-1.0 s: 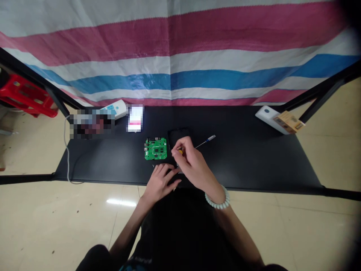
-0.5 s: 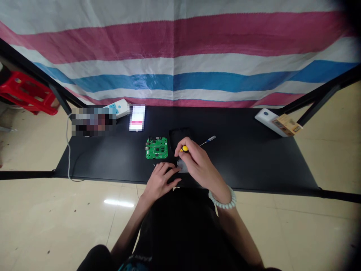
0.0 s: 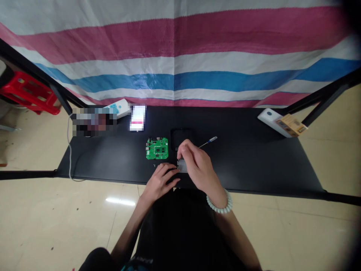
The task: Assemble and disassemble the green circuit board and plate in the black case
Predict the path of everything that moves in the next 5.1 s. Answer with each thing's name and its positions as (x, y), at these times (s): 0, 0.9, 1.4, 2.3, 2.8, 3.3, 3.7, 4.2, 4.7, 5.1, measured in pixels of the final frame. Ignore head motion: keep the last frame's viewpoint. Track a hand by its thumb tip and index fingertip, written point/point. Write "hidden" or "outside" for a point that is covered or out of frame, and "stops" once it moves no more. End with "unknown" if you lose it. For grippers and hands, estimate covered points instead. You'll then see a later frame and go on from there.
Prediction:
yellow and black screwdriver: hidden hidden (186, 152) (216, 156) (217, 166) (213, 167) (212, 167) (210, 166) stops
small black screw: hidden hidden hidden hidden hidden hidden (179, 158) (157, 155) (163, 165) (163, 170)
left hand: (178, 179)/(181, 171) (178, 178)/(180, 170) (178, 178)/(180, 170) (176, 177)/(179, 169) (178, 161)/(180, 160) (179, 161)/(179, 162) (178, 161)/(180, 162) (157, 157)/(156, 157) (161, 167)/(163, 167) (161, 170)/(162, 171)
right hand: (182, 145)/(180, 157) (176, 146)/(177, 156) (182, 148)/(180, 154) (221, 153)/(219, 151) (227, 170)/(220, 169) (224, 172)/(217, 171) (223, 171)/(215, 171) stops

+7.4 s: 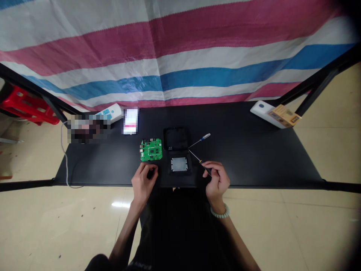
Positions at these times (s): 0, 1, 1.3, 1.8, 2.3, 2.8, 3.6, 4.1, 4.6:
yellow and black screwdriver: (203, 164) (211, 164) (219, 170) (230, 148) (229, 119) (229, 120) (222, 122) stops
left hand: (155, 168)/(156, 168) (130, 142)/(132, 142) (142, 119)/(145, 120) (143, 115)/(146, 118) (139, 117)/(143, 122) (141, 119)/(144, 124) (115, 114)/(120, 115) (128, 119)/(130, 114) (122, 117)/(129, 117)
right hand: (214, 169)/(206, 168) (226, 167)/(221, 167) (236, 174)/(232, 173) (246, 148)/(245, 147) (251, 107)/(242, 112) (243, 96)/(235, 105) (232, 100)/(225, 108) stops

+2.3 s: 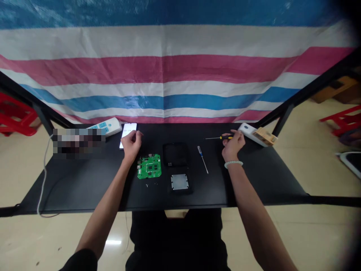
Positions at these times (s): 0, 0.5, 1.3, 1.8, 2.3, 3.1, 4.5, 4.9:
yellow and black screwdriver: (221, 138) (222, 138) (216, 140) (215, 140) (216, 140) (214, 152) stops
left hand: (139, 133)/(142, 137) (141, 135)/(143, 139) (114, 129)/(119, 129) (127, 134)/(129, 129) (123, 132)/(129, 132) (172, 162)/(177, 158) (169, 164)/(173, 161) (168, 164)/(172, 161)
right hand: (239, 128)/(231, 132) (231, 119)/(225, 125) (223, 121)/(217, 128) (222, 122)/(216, 127) (222, 122)/(216, 127) (213, 133)/(209, 135) stops

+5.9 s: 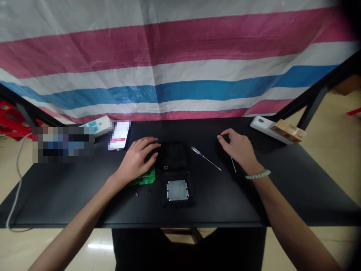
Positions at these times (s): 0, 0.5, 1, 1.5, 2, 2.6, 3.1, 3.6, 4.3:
yellow and black screwdriver: (232, 159) (229, 157) (230, 155) (227, 158) (207, 159) stops
left hand: (156, 153)/(162, 147) (152, 147)/(156, 146) (152, 147)/(155, 149) (150, 146)/(153, 148) (143, 151)/(149, 149) (172, 200)/(177, 194) (168, 203)/(174, 199) (167, 198)/(174, 193) (170, 202)/(176, 183)
right hand: (219, 137)/(222, 137) (218, 136)/(220, 139) (222, 134)/(223, 136) (214, 140)/(216, 137) (213, 136)/(211, 139) (190, 195)/(184, 188) (182, 197)/(176, 182) (184, 197)/(176, 179) (181, 199)/(178, 189)

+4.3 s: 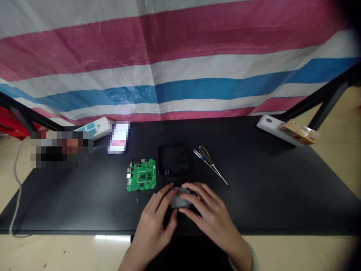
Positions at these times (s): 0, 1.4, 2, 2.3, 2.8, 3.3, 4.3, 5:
silver metal plate: (181, 198) (218, 197) (211, 197) stops
green circuit board: (142, 175) (142, 175) (142, 175) (142, 175) (142, 175) (141, 175) (148, 161) (182, 150)
left hand: (173, 208)/(178, 190) (173, 211)/(178, 198) (168, 212)/(176, 204) (106, 199)/(117, 195) (148, 148)/(149, 151) (144, 164)/(144, 159) (145, 146)/(143, 146) (150, 147)/(151, 144)
right hand: (184, 206)/(180, 195) (219, 204)/(227, 210) (220, 207)/(215, 206) (241, 206)/(237, 198) (199, 132)/(193, 132) (204, 137)/(198, 135) (188, 148)/(184, 140) (190, 149)/(188, 128)

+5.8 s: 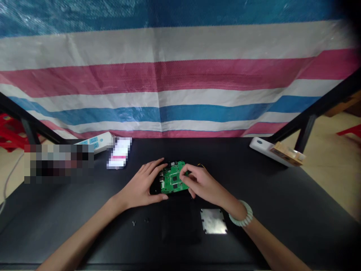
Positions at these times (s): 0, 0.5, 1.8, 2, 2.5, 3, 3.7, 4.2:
left hand: (167, 198)/(169, 165) (165, 196)/(168, 162) (162, 201)/(163, 156) (162, 201)/(162, 155) (161, 201)/(162, 155) (162, 198)/(163, 156) stops
right hand: (180, 176)/(181, 180) (184, 196)/(178, 166) (180, 195)/(179, 171) (178, 195)/(179, 171) (176, 194)/(177, 170) (174, 191)/(175, 172) (174, 191)/(177, 181) (173, 193)/(179, 183)

